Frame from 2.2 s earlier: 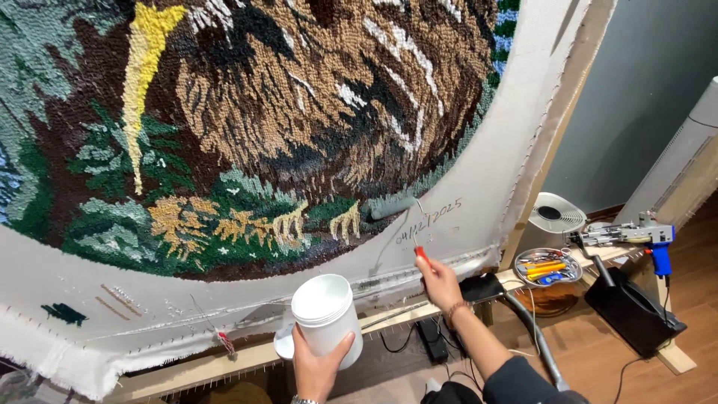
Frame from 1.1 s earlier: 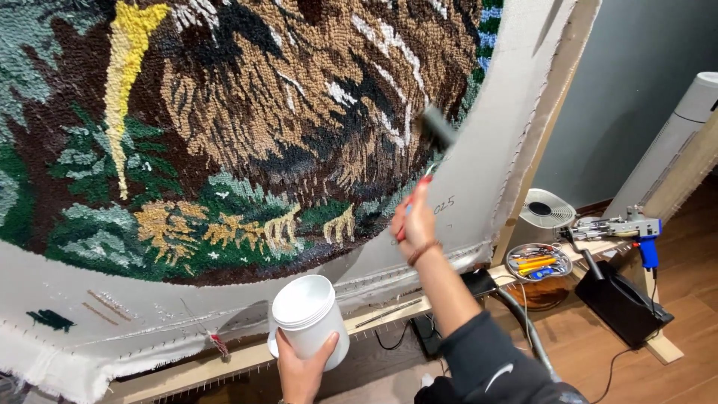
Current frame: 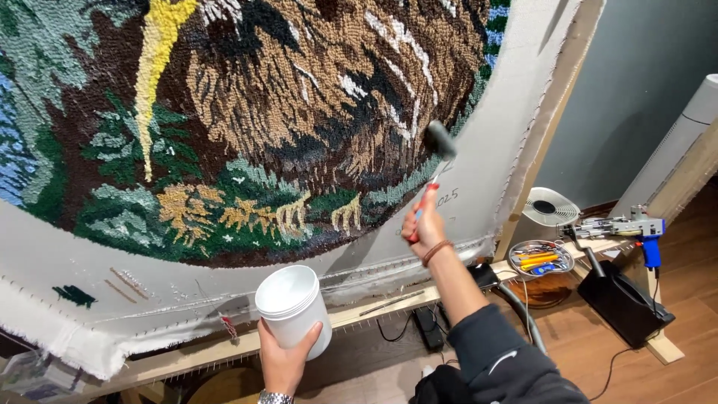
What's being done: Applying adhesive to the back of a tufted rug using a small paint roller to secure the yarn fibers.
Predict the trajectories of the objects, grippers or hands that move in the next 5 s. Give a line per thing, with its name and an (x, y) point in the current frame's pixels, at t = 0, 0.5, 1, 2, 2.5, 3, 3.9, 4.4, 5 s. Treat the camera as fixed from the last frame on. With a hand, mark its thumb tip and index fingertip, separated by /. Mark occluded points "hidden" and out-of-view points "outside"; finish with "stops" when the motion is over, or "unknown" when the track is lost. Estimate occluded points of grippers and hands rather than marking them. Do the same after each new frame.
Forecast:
white plastic glue jar: (293, 310) (303, 308) (308, 308) (319, 322) (318, 325) (314, 315) (317, 313) (317, 302) (310, 301)
small red-handled paint roller: (434, 183) (392, 266) (379, 314) (348, 347) (333, 345) (343, 346) (343, 343) (360, 337) (368, 334)
left hand: (318, 328)/(274, 308) (327, 338)/(272, 305) (324, 340)/(275, 294) (317, 344)/(288, 302) (291, 350)/(289, 308) (291, 338)/(290, 305) (291, 344)/(292, 304) (326, 329)/(275, 301) (336, 332)/(274, 299)
right hand: (432, 189)/(415, 209) (394, 277)/(400, 307) (404, 334)/(406, 333) (368, 370)/(349, 363) (332, 350)/(339, 370) (348, 356)/(338, 354) (360, 356)/(350, 353) (384, 377)/(373, 346) (398, 372)/(385, 336)

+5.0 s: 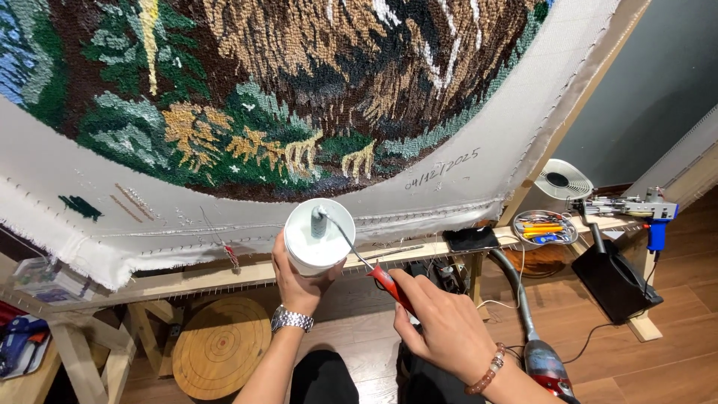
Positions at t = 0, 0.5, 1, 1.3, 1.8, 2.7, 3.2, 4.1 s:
white plastic glue jar: (317, 237) (322, 236) (337, 230) (343, 227) (362, 189) (380, 96) (383, 80) (394, 60)
small red-handled paint roller: (374, 270) (378, 266) (395, 248) (407, 238) (443, 191) (483, 62) (492, 32) (506, 11)
left hand: (340, 268)/(282, 230) (347, 267)/(289, 231) (362, 261)/(303, 226) (371, 257)/(314, 219) (391, 222)/(337, 186) (412, 127)/(339, 91) (418, 111)/(342, 74) (428, 88)/(353, 58)
right hand: (398, 307)/(390, 275) (414, 302)/(394, 264) (444, 270)/(415, 246) (451, 266)/(426, 237) (481, 218)/(460, 188) (531, 84)/(484, 74) (548, 34)/(492, 62) (555, 18)/(512, 51)

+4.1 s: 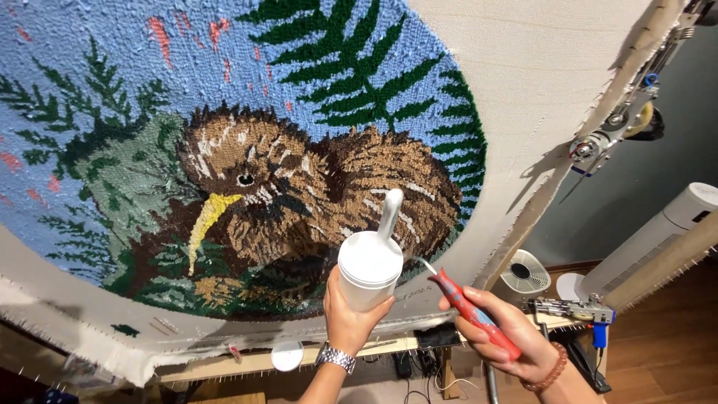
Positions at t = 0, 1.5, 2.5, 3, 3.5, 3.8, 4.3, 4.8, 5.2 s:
white plastic glue jar: (368, 272) (324, 287) (315, 292) (313, 295) (309, 298) (308, 301) (292, 304) (286, 310) (287, 310)
small red-handled paint roller: (438, 275) (427, 260) (415, 288) (406, 291) (400, 307) (403, 299) (392, 311) (410, 296) (421, 291)
left hand: (390, 301)/(340, 263) (347, 318)/(301, 280) (338, 323)/(294, 286) (337, 325)/(291, 288) (333, 329)/(288, 290) (331, 333)/(288, 291) (314, 336)/(274, 297) (307, 343)/(268, 302) (308, 343)/(268, 303)
right hand: (467, 289)/(440, 308) (419, 280)/(410, 288) (410, 304)/(404, 317) (401, 306)/(393, 320) (393, 324)/(383, 334) (399, 310)/(389, 325) (388, 321)/(375, 338) (406, 305)/(390, 318) (415, 302)/(398, 312)

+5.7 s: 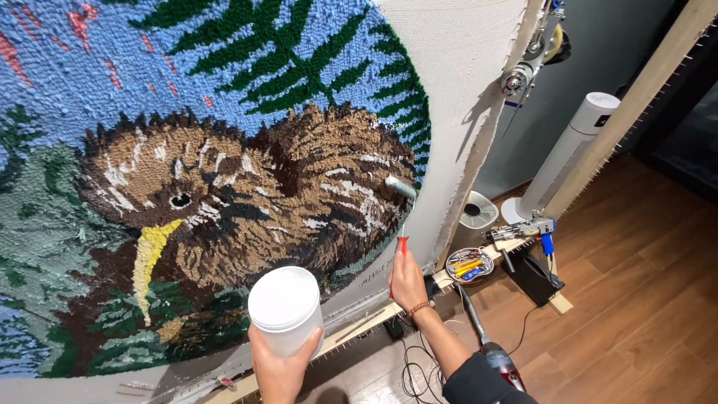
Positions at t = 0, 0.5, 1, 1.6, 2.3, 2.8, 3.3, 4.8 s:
white plastic glue jar: (286, 310) (292, 311) (298, 312) (313, 309) (318, 306) (312, 309) (293, 312) (303, 329)
small red-handled paint roller: (402, 239) (407, 225) (414, 207) (427, 214) (407, 184) (409, 227) (406, 259) (383, 240)
left hand: (318, 333)/(260, 309) (324, 333)/(265, 311) (332, 332)/(274, 314) (346, 329)/(289, 308) (351, 326)/(295, 308) (346, 328)/(289, 308) (327, 331)/(269, 315) (342, 340)/(274, 338)
right hand: (399, 253)/(390, 267) (405, 242)/(403, 254) (413, 225)/(413, 231) (435, 231)/(435, 230) (412, 204)/(410, 195) (408, 243)/(403, 244) (408, 273)/(406, 278) (392, 241)/(397, 246)

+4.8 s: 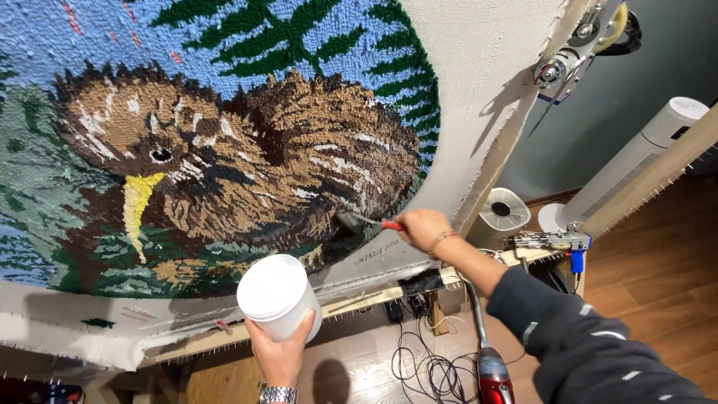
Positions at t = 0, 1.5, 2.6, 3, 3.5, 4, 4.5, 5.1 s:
white plastic glue jar: (278, 296) (280, 311) (307, 298) (309, 286) (306, 273) (309, 274) (301, 275) (295, 276)
small red-handled paint roller: (384, 224) (421, 202) (445, 192) (401, 219) (446, 173) (440, 174) (452, 205) (428, 217)
left hand: (312, 315)/(252, 298) (316, 326)/(254, 317) (343, 317)/(285, 299) (343, 305)/(289, 286) (338, 295)/(286, 274) (340, 295)/(287, 272) (333, 296)/(281, 273) (325, 298)/(272, 275)
right hand: (392, 228)/(398, 233) (438, 198)/(445, 205) (457, 192)/(470, 199) (408, 222)/(424, 227) (466, 168)/(483, 173) (452, 170)/(475, 179) (459, 221)/(457, 212) (428, 227)/(422, 234)

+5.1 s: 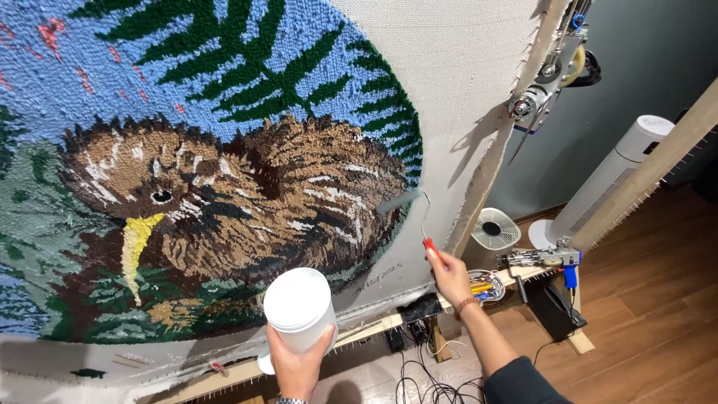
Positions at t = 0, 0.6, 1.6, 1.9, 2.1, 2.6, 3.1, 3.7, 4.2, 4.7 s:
white plastic glue jar: (300, 310) (293, 310) (304, 302) (304, 305) (311, 300) (319, 292) (299, 289) (291, 296) stops
small red-handled paint roller: (427, 241) (410, 253) (418, 233) (418, 226) (426, 192) (385, 286) (345, 316) (313, 327) (311, 321) (307, 321)
left hand: (332, 331)/(276, 309) (324, 330)/(269, 308) (333, 322)/(280, 298) (332, 331)/(281, 295) (336, 329)/(287, 290) (333, 324)/(286, 278) (311, 313)/(257, 282) (307, 316)/(255, 289) (286, 333)/(263, 293) (282, 338)/(262, 295)
right hand: (428, 252)/(423, 258) (412, 263)/(399, 276) (419, 242)/(411, 260) (419, 234)/(410, 251) (426, 206)/(416, 218) (404, 300)/(405, 289) (374, 338)/(357, 319) (321, 344)/(309, 329) (325, 332)/(306, 328) (319, 331)/(304, 325)

